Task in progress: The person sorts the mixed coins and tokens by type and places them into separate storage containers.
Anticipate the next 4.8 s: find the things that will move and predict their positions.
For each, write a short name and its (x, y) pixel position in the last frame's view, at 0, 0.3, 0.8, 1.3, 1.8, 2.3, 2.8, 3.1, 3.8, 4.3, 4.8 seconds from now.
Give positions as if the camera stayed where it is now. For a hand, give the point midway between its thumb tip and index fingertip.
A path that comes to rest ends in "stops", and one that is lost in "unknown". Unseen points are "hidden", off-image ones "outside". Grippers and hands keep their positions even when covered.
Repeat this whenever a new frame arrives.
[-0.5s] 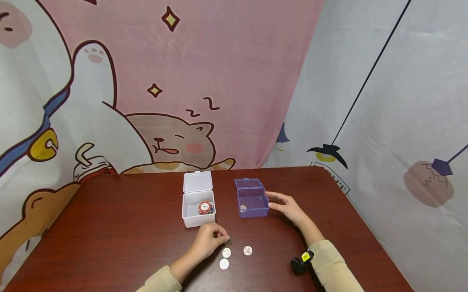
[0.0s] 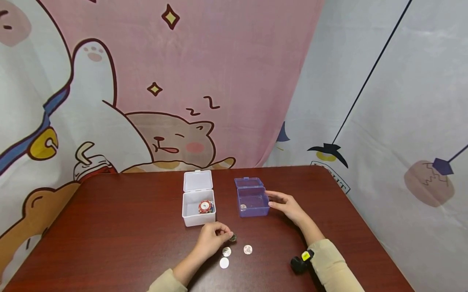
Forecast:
silver coin: (233, 238) (238, 234) (243, 222) (245, 211) (246, 203) (247, 198) (247, 196) (246, 197) (243, 199) stops
left hand: (236, 236) (241, 232) (245, 222) (247, 211) (249, 202) (250, 198) (250, 195) (250, 196) (253, 200) (257, 215) (257, 234)

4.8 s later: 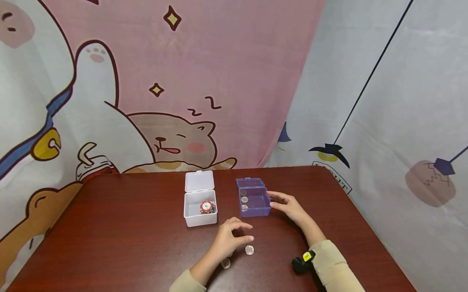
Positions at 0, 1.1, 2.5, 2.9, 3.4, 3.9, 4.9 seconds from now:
silver coin: (249, 250) (250, 251) (250, 249) (249, 236) (250, 216) (248, 206) (247, 198)
left hand: (258, 234) (258, 251) (256, 245) (254, 233) (254, 214) (252, 204) (251, 197)

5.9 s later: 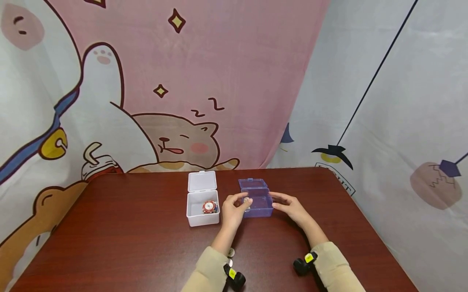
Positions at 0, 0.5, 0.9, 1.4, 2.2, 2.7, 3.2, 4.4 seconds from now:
left hand: (255, 198) (258, 206) (255, 214) (250, 224) (240, 242) (240, 250) stops

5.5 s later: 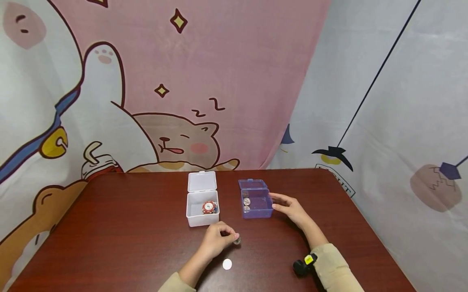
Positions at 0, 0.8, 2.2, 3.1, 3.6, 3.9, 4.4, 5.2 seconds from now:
silver coin: (237, 240) (248, 218) (250, 197) (253, 200) stops
left hand: (242, 237) (251, 216) (255, 196) (255, 196) (259, 199) (260, 206) (253, 218) (243, 239)

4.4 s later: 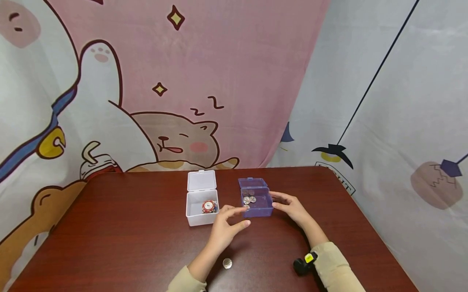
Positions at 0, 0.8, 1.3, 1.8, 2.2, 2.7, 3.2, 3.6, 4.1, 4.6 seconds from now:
silver coin: (227, 263) (227, 263) (227, 263) (227, 263) (227, 263) (227, 264) (227, 264) (226, 264) (230, 263) (239, 252)
left hand: (253, 217) (243, 238) (239, 252) (240, 263) (237, 266) (235, 268) (234, 268) (233, 268) (235, 261) (244, 249)

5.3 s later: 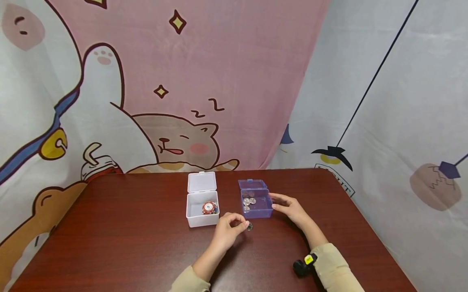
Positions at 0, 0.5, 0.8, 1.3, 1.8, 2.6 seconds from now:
silver coin: (249, 226) (250, 213) (252, 207) (250, 200) stops
left hand: (252, 224) (254, 211) (254, 207) (255, 200) stops

